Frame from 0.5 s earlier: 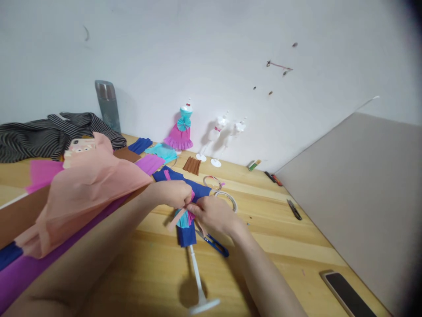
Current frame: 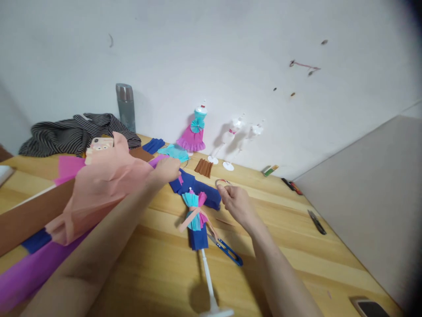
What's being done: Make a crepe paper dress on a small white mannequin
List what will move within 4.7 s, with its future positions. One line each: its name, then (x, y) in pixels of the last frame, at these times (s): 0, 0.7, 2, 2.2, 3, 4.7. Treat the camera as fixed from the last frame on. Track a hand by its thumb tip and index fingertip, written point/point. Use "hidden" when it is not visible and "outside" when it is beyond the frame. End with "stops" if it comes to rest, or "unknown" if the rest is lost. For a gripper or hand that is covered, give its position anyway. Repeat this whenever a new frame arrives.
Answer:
peach crepe paper sheet: (100, 185) (100, 185) (100, 185) (117, 188) (161, 193) (187, 221)
left hand: (180, 172)/(177, 172) (176, 169)/(170, 164) (147, 137)/(135, 128) (128, 154)/(114, 150) (236, 215)/(239, 226) unknown
right hand: (219, 184)/(224, 202) (220, 192)/(226, 203) (224, 191)/(236, 206) (221, 193)/(232, 207) unknown

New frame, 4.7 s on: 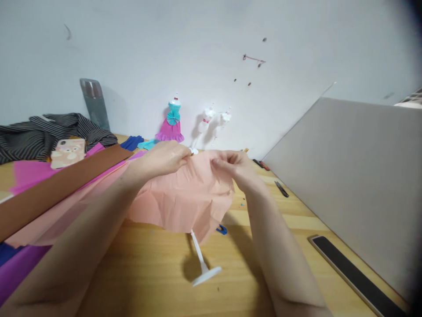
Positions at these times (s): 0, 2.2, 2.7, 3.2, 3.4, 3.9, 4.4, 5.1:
peach crepe paper sheet: (168, 195) (160, 184) (162, 166) (162, 190) (165, 192) (168, 192) (168, 188) (172, 196)
right hand: (211, 162)/(211, 167) (218, 163)/(222, 167) (219, 159)/(214, 162) (206, 180)/(202, 160) (213, 175)/(212, 179) (230, 175)/(227, 172) (238, 157)/(230, 148) (246, 169)/(234, 150)

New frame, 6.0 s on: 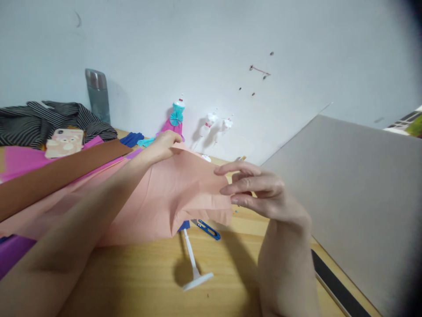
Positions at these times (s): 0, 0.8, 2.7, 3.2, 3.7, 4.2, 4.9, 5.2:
peach crepe paper sheet: (162, 198) (162, 179) (159, 190) (161, 185) (170, 180) (169, 185) (160, 180) (159, 175)
left hand: (180, 152)/(178, 153) (172, 131)/(171, 136) (194, 151)/(189, 158) (206, 149)/(208, 141) (179, 158)/(178, 168) (200, 159)/(192, 156) (192, 141)/(182, 149) (189, 135)/(180, 144)
right hand: (232, 197)/(223, 195) (212, 169)/(216, 175) (216, 165)/(216, 170) (218, 158)/(221, 167) (220, 161)/(223, 166) (220, 167)/(223, 171) (209, 197)/(220, 198) (215, 178)/(220, 182)

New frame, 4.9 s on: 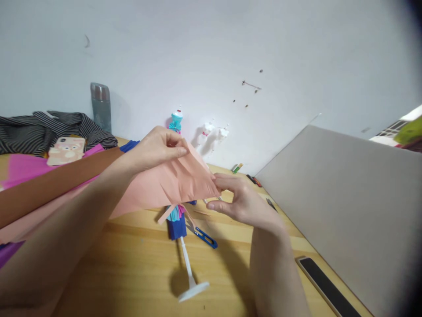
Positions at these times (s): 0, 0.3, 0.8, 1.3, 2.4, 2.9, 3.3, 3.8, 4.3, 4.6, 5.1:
peach crepe paper sheet: (158, 187) (158, 182) (158, 181) (158, 179) (160, 183) (160, 185) (160, 186) (162, 181) (163, 178) (163, 179) (162, 181)
left hand: (188, 151)/(179, 158) (186, 145)/(177, 153) (182, 146)/(175, 153) (185, 145)/(181, 147) (189, 150)/(189, 149) (190, 152)/(194, 152) (191, 152)/(203, 141) (184, 142)/(194, 128) (183, 140)/(192, 126) (184, 140)/(193, 125) (184, 144)/(195, 128)
right hand: (204, 203)/(215, 204) (210, 185)/(215, 189) (213, 184)/(218, 193) (213, 179)/(218, 180) (208, 184)/(215, 190) (207, 180)/(209, 184) (208, 180)/(214, 188) (213, 182)/(219, 185) (218, 178)/(227, 183) (214, 179)/(217, 176) (208, 183)/(208, 180)

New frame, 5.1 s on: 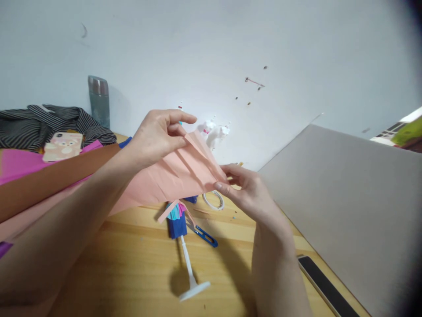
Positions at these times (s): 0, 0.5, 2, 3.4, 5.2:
peach crepe paper sheet: (163, 179) (168, 193) (169, 181) (166, 174) (160, 168)
blue thread snips: (203, 234) (203, 234) (203, 234) (203, 234) (217, 191)
left hand: (187, 141)/(198, 124) (207, 165)/(218, 143) (187, 161)/(184, 163) (181, 149)/(179, 150) (178, 142)/(170, 142)
right hand: (210, 181)/(210, 178) (216, 169)/(217, 177) (213, 182)/(223, 188) (227, 173)/(230, 178) (213, 181)/(206, 189)

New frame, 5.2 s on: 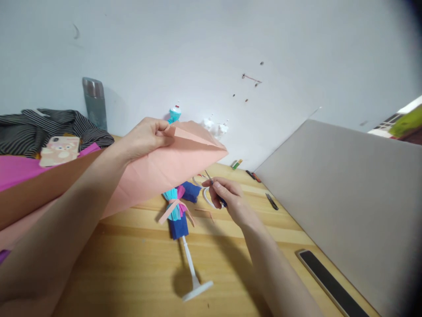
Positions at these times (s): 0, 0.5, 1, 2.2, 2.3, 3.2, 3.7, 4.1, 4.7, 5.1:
peach crepe paper sheet: (158, 170) (158, 172) (159, 172) (151, 175) (150, 174) (144, 179) (146, 180) (145, 183) stops
blue thread snips: (217, 191) (220, 188) (227, 181) (219, 182) (220, 182) (211, 196) (207, 189) (202, 185) stops
left hand: (176, 142)/(167, 143) (178, 145)/(168, 146) (177, 145)/(172, 146) (174, 137)/(178, 136) (174, 136)/(177, 135) (168, 128)/(168, 143) (169, 150)/(180, 141) (175, 144)/(172, 147) (172, 149)/(173, 151) (160, 161)/(169, 156)
right hand: (212, 181)/(206, 189) (216, 180)/(209, 189) (214, 173)/(215, 171) (201, 175)/(206, 171) (201, 177)/(206, 174) (199, 190)/(189, 191) (196, 184)/(194, 177) (190, 183)/(196, 195) (193, 180)/(196, 187) (192, 181)/(194, 185)

